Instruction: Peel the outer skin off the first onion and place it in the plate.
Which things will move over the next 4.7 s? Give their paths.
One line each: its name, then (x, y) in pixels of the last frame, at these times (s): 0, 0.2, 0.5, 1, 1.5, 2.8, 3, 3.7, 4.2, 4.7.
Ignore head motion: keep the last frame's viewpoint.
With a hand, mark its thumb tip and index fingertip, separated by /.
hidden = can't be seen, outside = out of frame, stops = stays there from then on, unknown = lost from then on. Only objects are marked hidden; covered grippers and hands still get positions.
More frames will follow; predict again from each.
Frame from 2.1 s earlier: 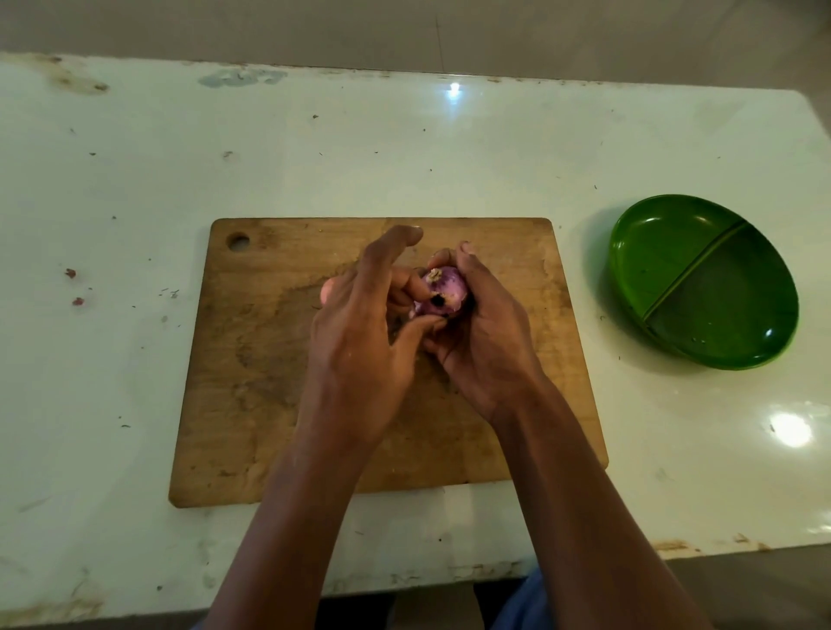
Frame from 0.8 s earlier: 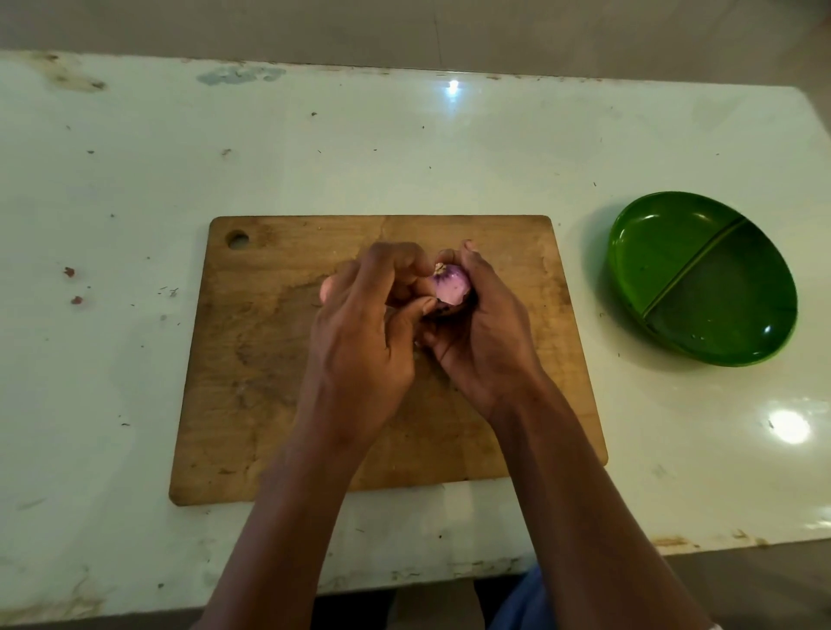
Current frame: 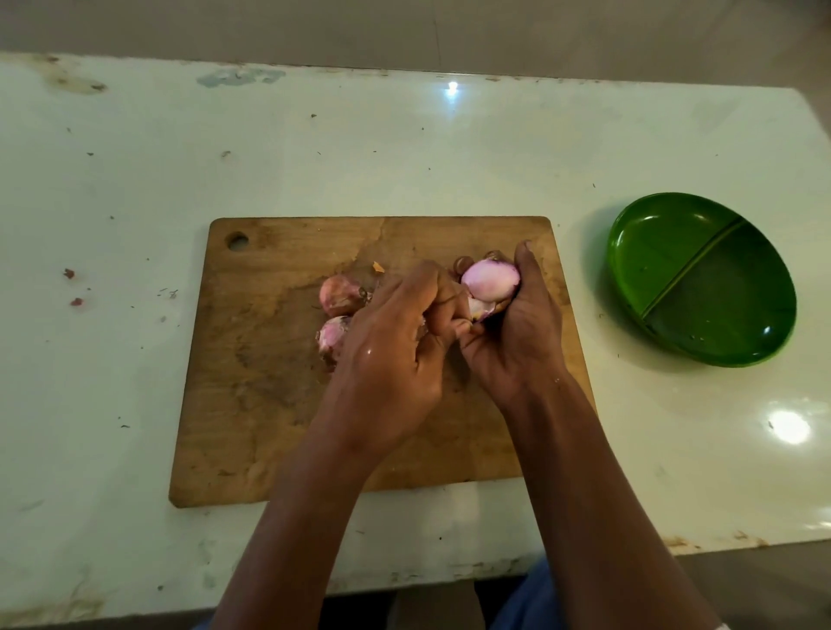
small purple onion: (491, 281) (507, 282) (499, 273) (447, 280) (446, 276) (440, 272) (447, 271) (447, 263) (423, 264) (411, 255)
left hand: (445, 317)/(440, 321) (460, 326)/(433, 333) (432, 316)/(428, 304) (437, 299)/(423, 249) (421, 297)/(417, 277) (387, 273)/(391, 248) (392, 275)/(392, 254) (440, 294)/(409, 233) (432, 269)/(399, 237) (397, 246)/(377, 222)
right hand: (511, 241)/(460, 258) (540, 241)/(473, 257) (537, 241)/(477, 256) (460, 247)/(419, 259) (458, 248)/(418, 271) (462, 245)/(433, 254) (468, 238)/(434, 247) (474, 237)/(406, 257) (460, 235)/(385, 262) (463, 233)/(404, 257)

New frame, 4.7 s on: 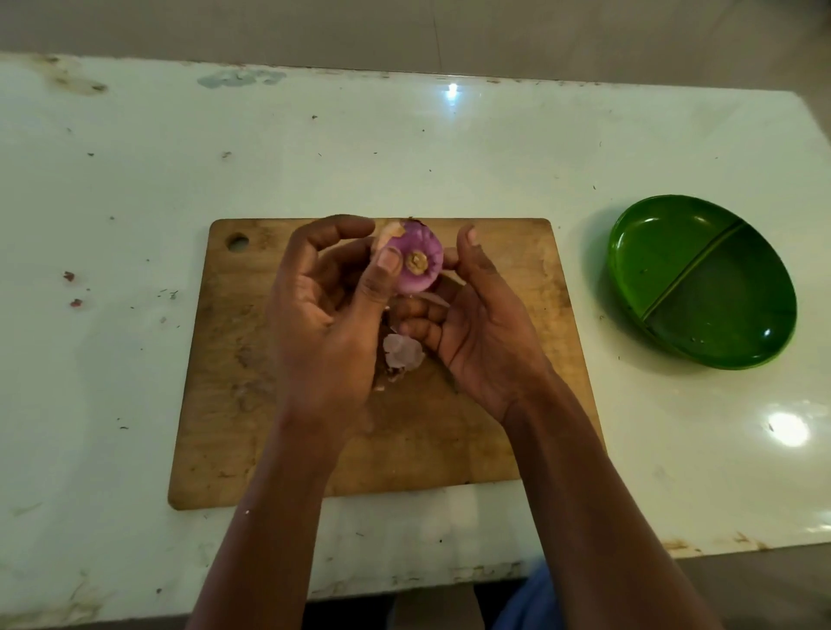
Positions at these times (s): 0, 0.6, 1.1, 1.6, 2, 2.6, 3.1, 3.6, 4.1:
small purple onion: (410, 256) (441, 276) (443, 290) (442, 287) (448, 286) (481, 259) (443, 291) (439, 289) (442, 275)
left hand: (397, 248)/(376, 223) (458, 299)/(423, 228) (451, 322)/(433, 227) (455, 315)/(430, 246) (428, 286)/(412, 221) (409, 285)/(415, 261) (445, 313)/(434, 250) (432, 314)/(421, 253) (429, 305)/(424, 260)
right hand: (462, 235)/(403, 258) (459, 246)/(421, 243) (447, 256)/(417, 256) (452, 249)/(421, 251) (454, 252)/(426, 249) (501, 239)/(454, 244) (447, 257)/(422, 256) (446, 258)/(421, 259) (460, 253)/(415, 256)

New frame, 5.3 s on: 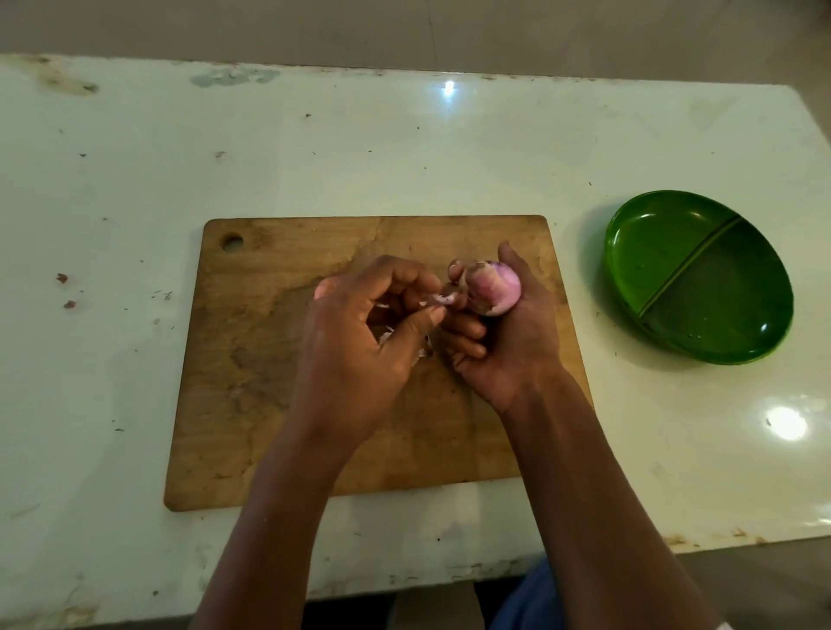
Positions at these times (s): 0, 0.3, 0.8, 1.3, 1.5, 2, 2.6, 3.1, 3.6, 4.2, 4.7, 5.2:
small purple onion: (491, 288) (475, 291) (469, 303) (471, 302) (468, 302) (464, 305) (475, 297) (505, 294) (479, 292) (466, 295) (493, 285) (471, 287)
left hand: (444, 306)/(438, 281) (449, 303)/(432, 259) (476, 320)/(437, 246) (484, 322)/(451, 241) (469, 327)/(441, 240) (467, 327)/(438, 254) (473, 324)/(461, 266) (485, 332)/(459, 297) (483, 324)/(461, 268) (457, 312)/(454, 268) (452, 310)/(440, 265) (465, 306)/(446, 253)
right hand: (500, 241)/(453, 277) (485, 235)/(437, 275) (475, 234)/(425, 287) (475, 233)/(426, 277) (472, 234)/(430, 285) (469, 234)/(429, 288) (476, 236)/(431, 270) (500, 251)/(469, 275) (496, 239)/(446, 267) (478, 239)/(429, 273) (506, 249)/(460, 273) (500, 233)/(408, 260)

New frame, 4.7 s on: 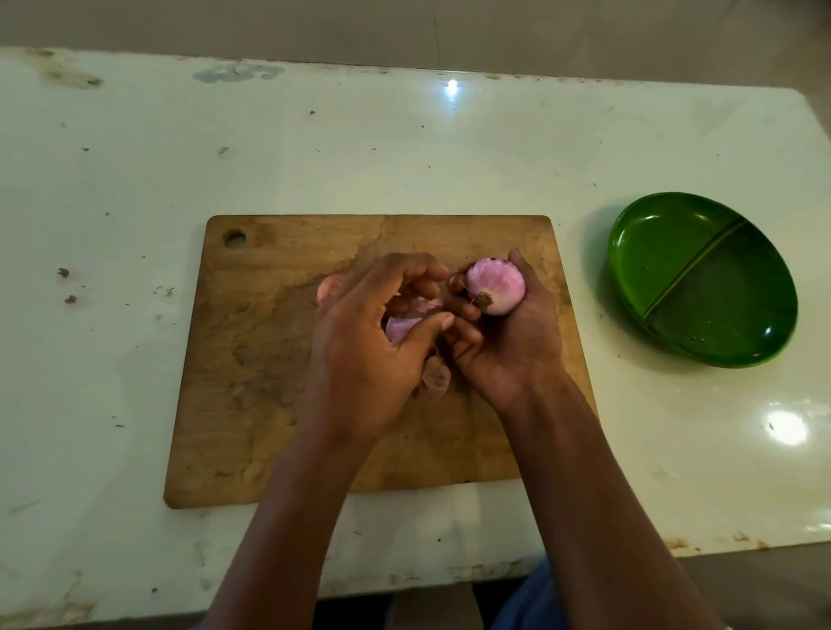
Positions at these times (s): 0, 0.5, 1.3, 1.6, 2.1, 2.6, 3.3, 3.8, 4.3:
small purple onion: (495, 286) (473, 287) (471, 286) (455, 283) (447, 277) (422, 271) (410, 258) (404, 271) (408, 279)
left hand: (454, 310)/(442, 265) (467, 306)/(449, 252) (467, 289)/(416, 235) (479, 315)/(409, 215) (410, 277)/(365, 221) (429, 288)/(384, 226) (411, 272)/(383, 232) (401, 269)/(379, 233) (373, 266)/(369, 238)
right hand: (508, 250)/(462, 273) (503, 234)/(410, 259) (505, 231)/(432, 269) (489, 232)/(418, 256) (417, 284)/(411, 236) (424, 298)/(423, 211) (409, 288)/(407, 241) (390, 307)/(391, 245) (400, 292)/(394, 250)

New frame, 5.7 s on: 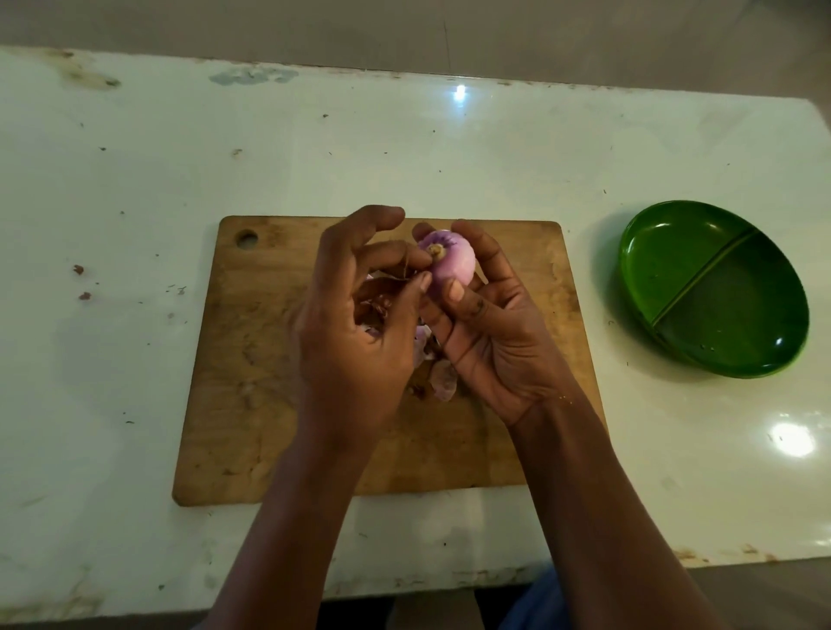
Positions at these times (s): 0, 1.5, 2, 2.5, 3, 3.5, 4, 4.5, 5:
small purple onion: (445, 261) (421, 288) (417, 285) (406, 282) (445, 265) (477, 254) (429, 283) (422, 290) (431, 276)
left hand: (422, 266)/(388, 211) (403, 292)/(362, 221) (375, 284)/(379, 297) (373, 308)/(376, 297) (397, 291)/(412, 288) (433, 293)/(435, 284) (444, 296)/(420, 246) (431, 300)/(410, 268) (429, 293)/(395, 246)
right hand: (437, 290)/(432, 225) (408, 328)/(415, 265) (400, 321)/(413, 266) (388, 315)/(402, 262) (429, 278)/(448, 246) (509, 239)/(473, 238) (446, 270)/(438, 259) (435, 282)/(433, 267) (447, 262)/(438, 255)

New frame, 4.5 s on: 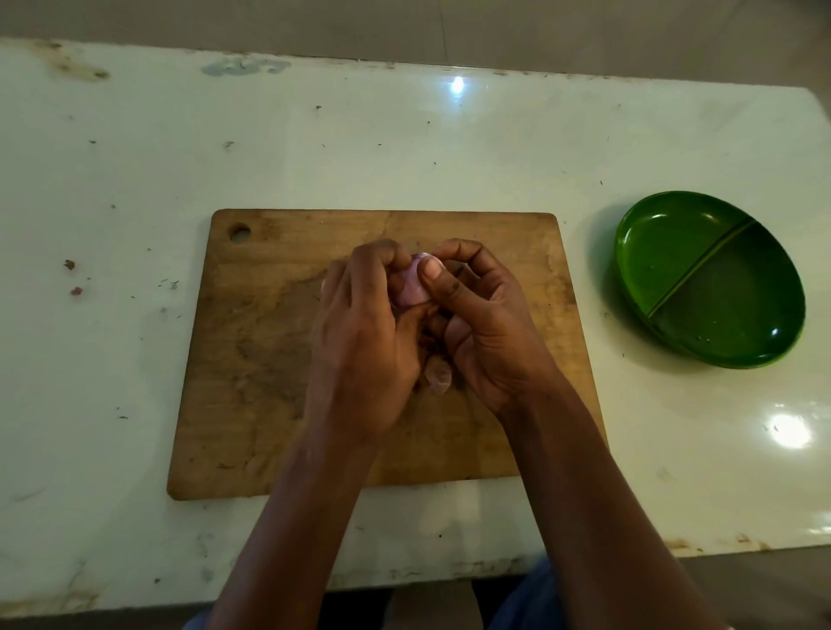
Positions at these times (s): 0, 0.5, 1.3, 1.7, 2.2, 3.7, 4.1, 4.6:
small purple onion: (414, 281) (423, 266) (408, 273) (419, 265) (408, 270) (399, 266) (389, 279) (379, 280)
left hand: (423, 290)/(402, 258) (422, 283)/(385, 235) (411, 292)/(390, 275) (420, 285)/(393, 243) (418, 285)/(385, 246) (373, 254)/(366, 251) (380, 264)/(361, 255) (381, 278)/(356, 251)
right hand: (427, 272)/(425, 257) (439, 251)/(431, 245) (421, 266)/(406, 253) (436, 251)/(414, 251) (422, 254)/(413, 255) (410, 276)/(406, 245) (387, 290)/(391, 254) (370, 294)/(379, 255)

